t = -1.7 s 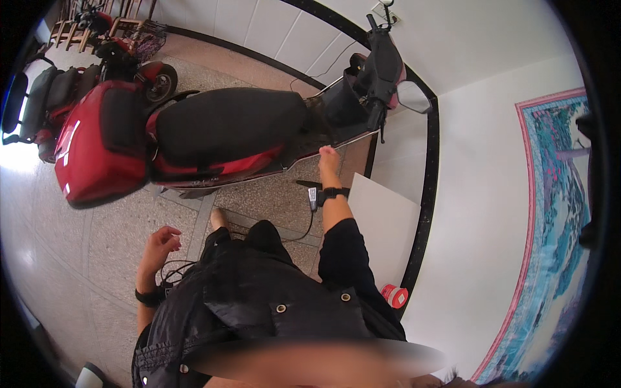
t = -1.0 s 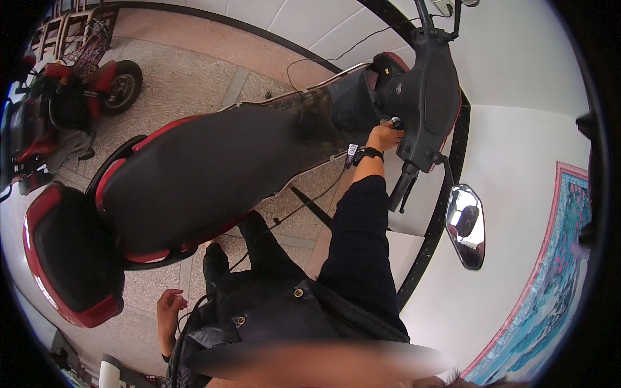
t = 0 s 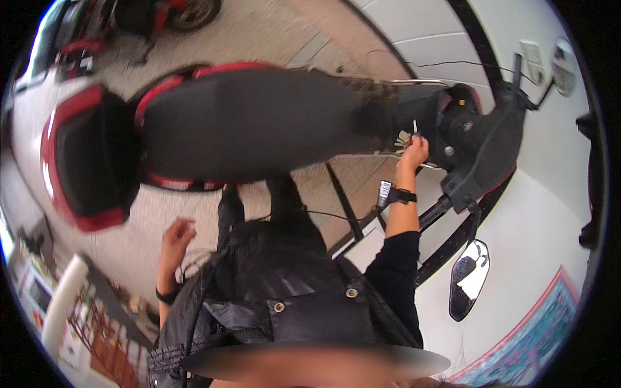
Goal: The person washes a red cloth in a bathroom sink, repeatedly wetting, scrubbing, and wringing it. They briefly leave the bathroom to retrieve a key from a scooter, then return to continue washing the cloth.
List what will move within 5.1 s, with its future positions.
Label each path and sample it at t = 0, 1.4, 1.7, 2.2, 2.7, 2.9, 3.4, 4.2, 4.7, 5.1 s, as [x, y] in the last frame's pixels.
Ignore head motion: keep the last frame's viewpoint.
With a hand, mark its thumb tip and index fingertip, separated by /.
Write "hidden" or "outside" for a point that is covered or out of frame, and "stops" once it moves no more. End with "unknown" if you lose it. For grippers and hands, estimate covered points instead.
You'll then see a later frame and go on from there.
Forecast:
left hand: [192, 231]/[193, 224] [157, 310]/[156, 305] [152, 320]/[151, 316] [172, 333]/[171, 330] [190, 344]/[189, 341] [197, 347]/[197, 344] [202, 360]/[203, 357] [242, 352]/[242, 350] [257, 351]/[255, 348] [269, 356]/[269, 353]
right hand: [415, 136]/[416, 136] [141, 305]/[143, 299] [130, 298]/[131, 295] [130, 320]/[133, 317] [146, 331]/[146, 329] [160, 338]/[161, 335] [175, 352]/[174, 351] [226, 350]/[226, 348] [251, 364]/[251, 362] [264, 357]/[264, 356]

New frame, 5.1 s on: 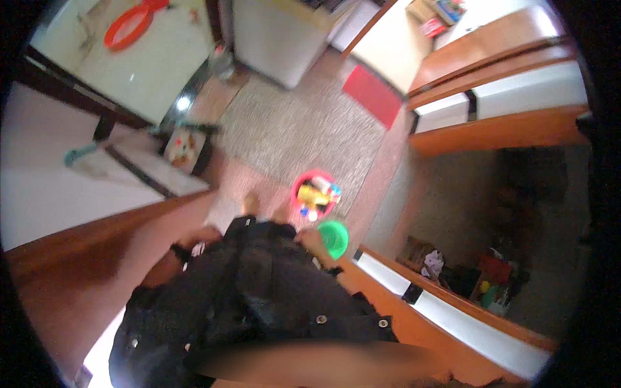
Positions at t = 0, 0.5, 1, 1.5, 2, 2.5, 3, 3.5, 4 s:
left hand: [221, 240]/[221, 239] [238, 236]/[241, 229] [267, 223]/[274, 218] [252, 189]/[258, 194] [241, 119]/[244, 115] [239, 102]/[242, 106] [224, 73]/[224, 75] [158, 62]/[159, 65] [105, 25]/[106, 26]
right hand: [295, 241]/[298, 239] [328, 227]/[331, 215] [367, 218]/[361, 202] [352, 181]/[349, 167] [317, 111]/[314, 100] [279, 37]/[273, 31] [260, 1]/outside [197, 16]/[203, 18] [163, 13]/[173, 15]

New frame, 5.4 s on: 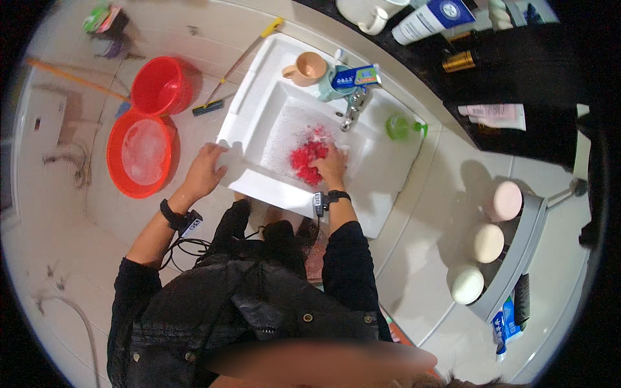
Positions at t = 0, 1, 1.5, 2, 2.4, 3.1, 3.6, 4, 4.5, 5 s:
red shaggy cloth: [309, 159] [370, 107] [360, 113] [333, 148] [342, 163] [361, 190] [306, 187] [262, 159] [300, 135] [292, 141]
left hand: [223, 170]/[225, 149] [232, 175]/[234, 128] [232, 175]/[234, 127] [233, 173]/[235, 126] [230, 172]/[235, 126] [232, 171]/[236, 125] [236, 172]/[238, 126] [235, 167]/[240, 127] [234, 170]/[241, 129] [230, 168]/[223, 127]
right hand: [306, 168]/[321, 143] [348, 112]/[374, 97] [350, 118]/[364, 109] [318, 175]/[328, 145] [347, 174]/[349, 160] [361, 213]/[365, 202] [296, 210]/[305, 189] [243, 182]/[252, 167] [282, 151]/[293, 126] [293, 143]/[299, 127]

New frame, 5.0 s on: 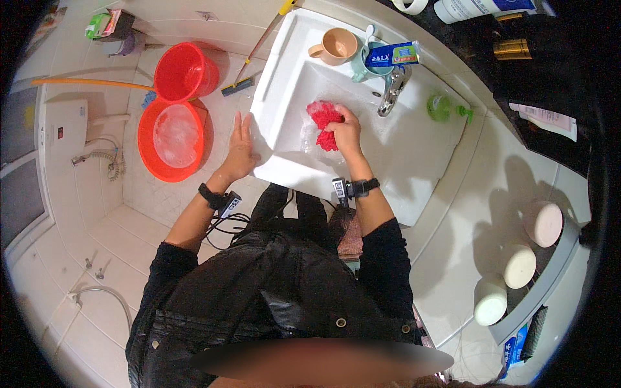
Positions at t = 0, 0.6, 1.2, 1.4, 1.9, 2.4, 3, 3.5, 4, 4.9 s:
red shaggy cloth: [325, 123] [295, 112] [322, 130] [336, 140] [337, 160] [353, 153] [361, 152] [355, 149] [365, 182] [345, 162]
left hand: [260, 156]/[249, 114] [261, 158]/[243, 116] [270, 156]/[263, 116] [313, 159]/[310, 143] [345, 131]/[348, 136] [341, 125]/[366, 136] [369, 177]/[373, 157] [352, 173]/[357, 161] [365, 181]/[375, 179] [344, 181]/[349, 128]
right hand: [326, 126]/[332, 108] [283, 138]/[281, 112] [339, 156]/[347, 136] [350, 150]/[355, 137] [344, 187]/[341, 172] [377, 141]/[363, 124] [356, 120]/[366, 127] [365, 124]/[370, 111] [380, 163]/[385, 164] [342, 147]/[350, 151]

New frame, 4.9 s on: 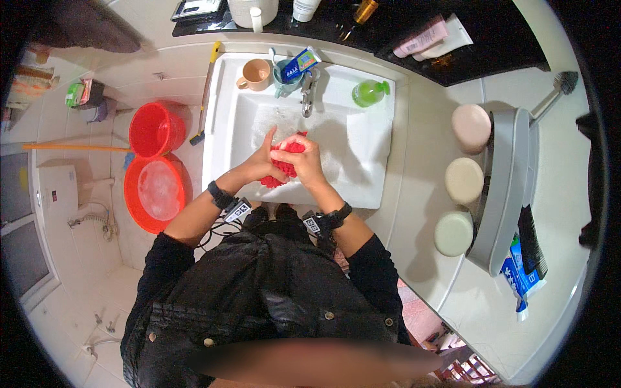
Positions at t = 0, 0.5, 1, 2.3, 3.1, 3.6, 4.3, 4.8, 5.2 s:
red shaggy cloth: [284, 162] [272, 145] [281, 149] [325, 169] [367, 114] [364, 156] [360, 131] [358, 145] [354, 180]
left hand: [287, 177]/[284, 135] [269, 136]/[269, 121] [288, 183]/[298, 176] [303, 154]/[302, 159] [255, 176]/[260, 172] [253, 176]/[259, 174] [230, 177]/[234, 175] [229, 183]/[234, 181] [235, 179]/[240, 178]
right hand: [276, 149]/[283, 150] [293, 124]/[291, 140] [275, 108]/[285, 133] [330, 164]/[333, 150] [375, 125]/[381, 117] [372, 170]/[376, 164] [354, 137]/[362, 116] [358, 146]/[359, 139] [349, 182]/[355, 176]

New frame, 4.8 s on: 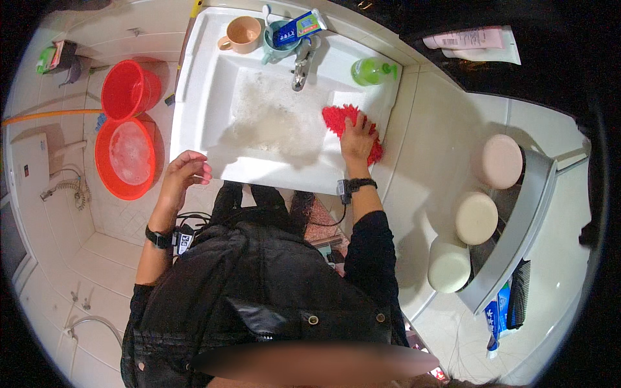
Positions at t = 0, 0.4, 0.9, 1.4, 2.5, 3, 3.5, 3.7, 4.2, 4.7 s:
red shaggy cloth: [349, 126] [339, 163] [293, 119] [271, 105] [287, 124] [289, 134] [282, 115] [280, 121] [276, 143] [273, 129]
left hand: [199, 162]/[205, 159] [206, 158]/[212, 157] [212, 156]/[219, 155] [225, 149]/[230, 148] [273, 113]/[289, 111] [287, 135]/[296, 129] [282, 144]/[282, 132] [281, 142]/[281, 133] [264, 143]/[292, 147] [279, 156]/[276, 141]
right hand: [349, 127]/[351, 120] [333, 165]/[341, 159] [303, 130]/[317, 105] [275, 134]/[278, 112] [308, 120]/[305, 97] [291, 112]/[294, 106] [273, 106]/[280, 107] [273, 103]/[284, 95] [321, 110]/[299, 122] [273, 85]/[279, 107]

